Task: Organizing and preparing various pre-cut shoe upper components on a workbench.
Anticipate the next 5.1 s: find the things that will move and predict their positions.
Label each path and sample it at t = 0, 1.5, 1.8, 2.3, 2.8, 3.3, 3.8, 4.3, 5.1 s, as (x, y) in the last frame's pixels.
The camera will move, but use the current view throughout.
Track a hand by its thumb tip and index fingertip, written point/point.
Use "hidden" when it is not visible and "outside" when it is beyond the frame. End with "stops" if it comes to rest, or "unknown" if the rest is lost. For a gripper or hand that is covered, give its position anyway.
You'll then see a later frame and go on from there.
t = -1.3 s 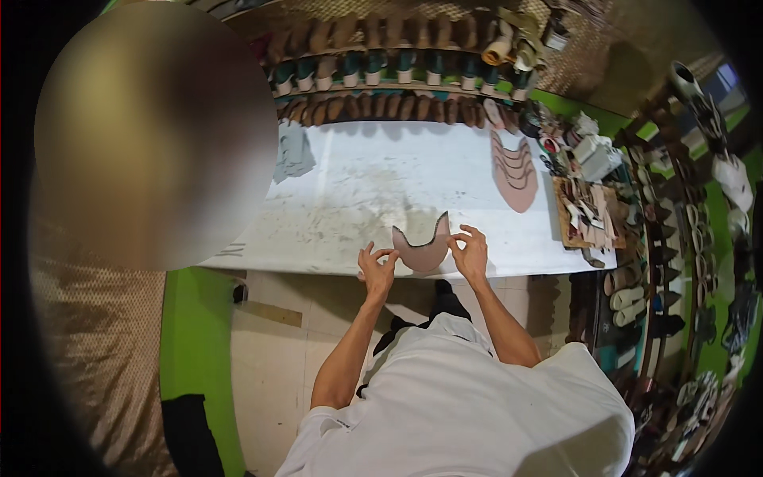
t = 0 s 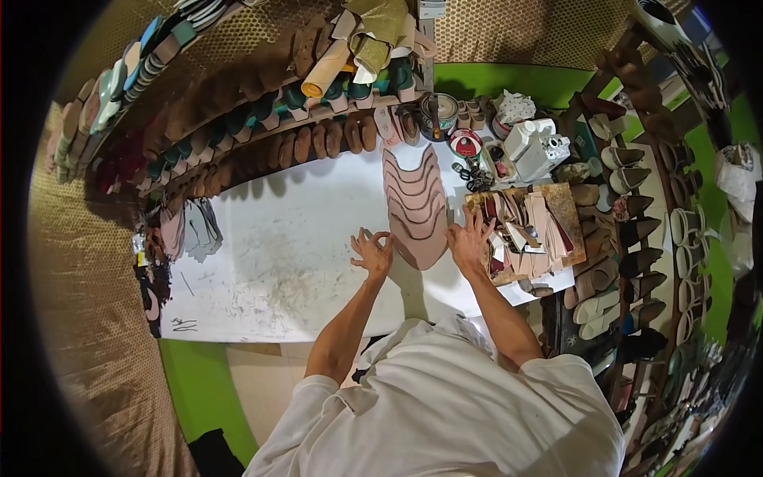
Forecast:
pink U-shaped shoe upper: hidden hidden hidden hidden hidden hidden (151, 208) (185, 274) (212, 311)
left hand: (394, 237)/(390, 237) (350, 275)/(325, 257) (281, 321)/(254, 310) (229, 350)/(208, 344) (195, 320)/(181, 307) (189, 272)/(182, 257) (195, 258)/(188, 243) (186, 288)/(176, 273) (187, 332)/(186, 324)
right hand: (448, 233)/(451, 232) (374, 264)/(375, 255) (294, 300)/(294, 293) (233, 310)/(234, 304) (191, 253)/(190, 250) (182, 238)/(183, 235) (157, 206)/(157, 201) (198, 281)/(194, 276) (194, 320)/(192, 316)

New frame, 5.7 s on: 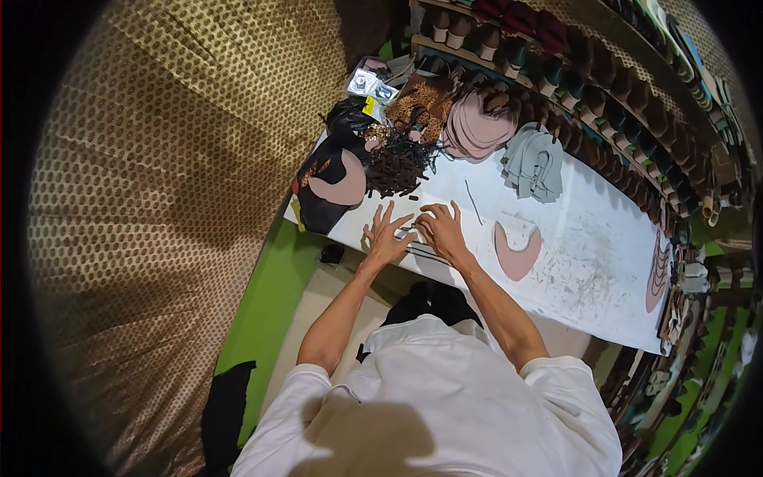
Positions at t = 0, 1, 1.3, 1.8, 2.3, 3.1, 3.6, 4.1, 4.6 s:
thin black trim strip: (409, 235) (502, 260) (514, 264) (518, 263) (517, 264) (510, 250) stops
left hand: (416, 238)/(414, 217) (481, 259)/(477, 254) (490, 257)/(489, 252) (477, 248)/(484, 238) (476, 247)/(485, 233) (477, 244)/(483, 232) (477, 243)/(483, 231) (474, 239)/(488, 227) (473, 241)/(490, 228)
right hand: (421, 226)/(420, 222) (519, 269)/(517, 271) (532, 280)/(532, 280) (521, 268)/(523, 264) (500, 254)/(500, 253) (494, 231)/(496, 230) (494, 231)/(496, 230) (494, 231)/(495, 230) (504, 244)/(505, 240)

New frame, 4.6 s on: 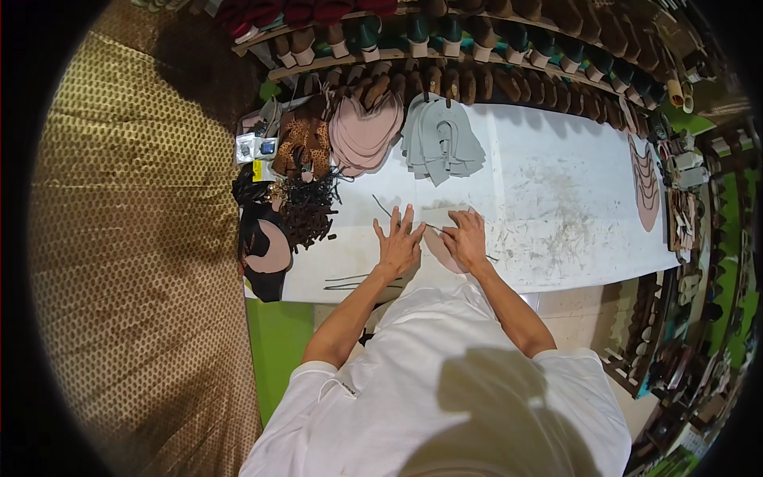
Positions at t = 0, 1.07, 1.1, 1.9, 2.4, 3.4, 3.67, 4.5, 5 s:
left hand: (413, 245)/(425, 224) (416, 244)/(429, 228) (416, 244)/(430, 228) (414, 251)/(430, 226) (415, 252)/(434, 231) (429, 253)/(437, 234) (428, 253)/(437, 235) (431, 255)/(442, 242) (436, 259)/(444, 243)
right hand: (444, 237)/(445, 231) (442, 239)/(445, 238) (442, 239)/(445, 238) (440, 241)/(444, 240) (439, 240)/(443, 240) (452, 246)/(456, 247) stops

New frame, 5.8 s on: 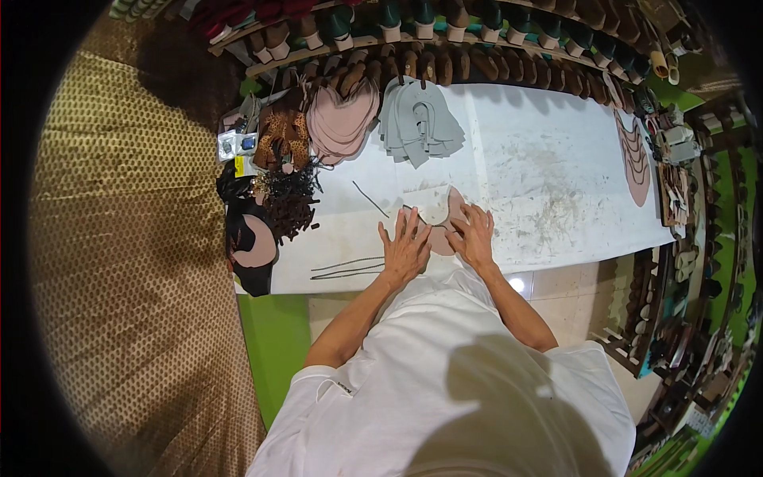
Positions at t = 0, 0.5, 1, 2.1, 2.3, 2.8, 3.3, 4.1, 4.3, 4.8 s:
left hand: (428, 246)/(430, 226) (430, 244)/(432, 225) (426, 246)/(429, 226) (431, 242)/(436, 225) (434, 242)/(439, 224) (440, 240)/(444, 224) (445, 243)/(444, 222) stops
right hand: (448, 233)/(452, 222) (461, 230)/(468, 228) (464, 227)/(467, 222) (462, 216)/(463, 213) (461, 216)/(462, 212) (459, 212)/(459, 210) (457, 210)/(454, 208) (461, 207)/(462, 204) (456, 203)/(458, 200) (456, 203)/(457, 199)

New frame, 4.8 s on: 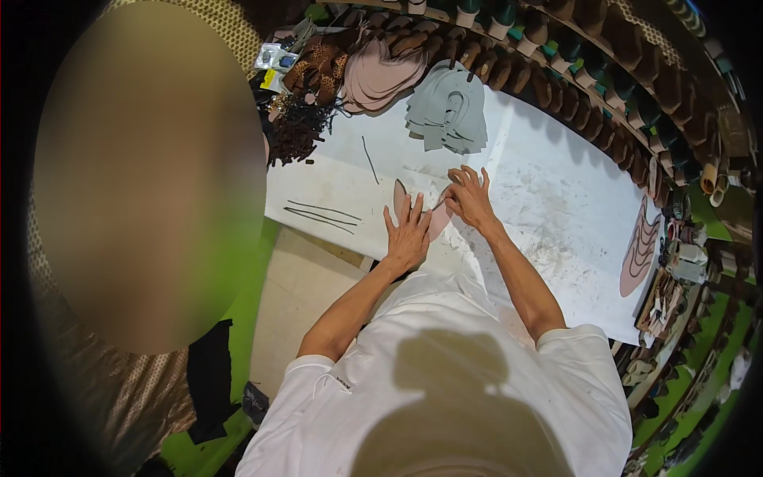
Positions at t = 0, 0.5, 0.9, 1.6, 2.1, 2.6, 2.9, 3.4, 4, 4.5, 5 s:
thin black trim strip: (434, 210) (434, 210) (435, 210) (435, 207) (436, 204) (437, 202) (437, 201) (439, 200) stops
left hand: (423, 235)/(430, 212) (425, 234)/(431, 211) (425, 235)/(435, 214) (424, 234)/(437, 208) (427, 231)/(438, 202) (429, 227)/(438, 201) (431, 229)/(437, 203) (433, 224)/(441, 200) (436, 222)/(442, 196) stops

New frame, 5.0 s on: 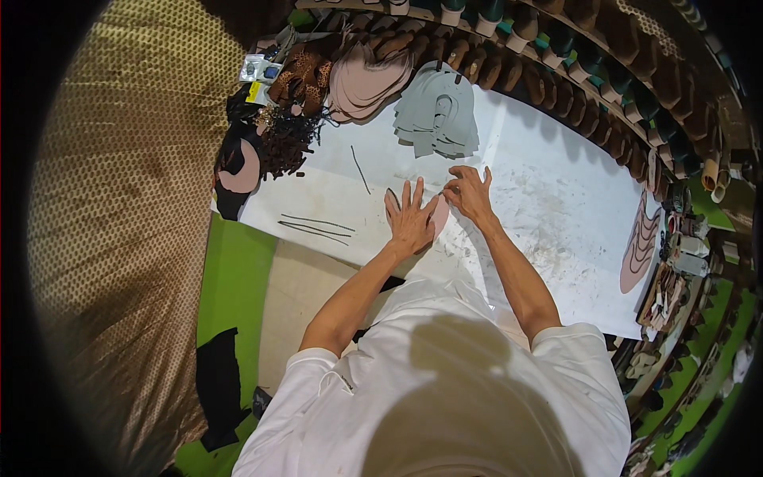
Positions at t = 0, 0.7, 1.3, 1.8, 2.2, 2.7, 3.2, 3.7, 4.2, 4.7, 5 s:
thin black trim strip: (434, 202) (435, 201) (416, 220) (416, 220) (416, 220) (405, 217) stops
left hand: (430, 225)/(437, 198) (431, 226)/(438, 197) (412, 227)/(407, 201) (397, 231)/(393, 211) (397, 228)/(395, 207) stops
right hand: (448, 194)/(448, 192) (446, 191)/(448, 191) (455, 197)/(452, 187) (444, 212)/(437, 199) (428, 234)/(421, 221) (408, 228)/(405, 214) (412, 222)/(413, 214) (406, 219)/(412, 216) (405, 221)/(411, 213) (410, 226)/(414, 222) (410, 224)/(414, 221)

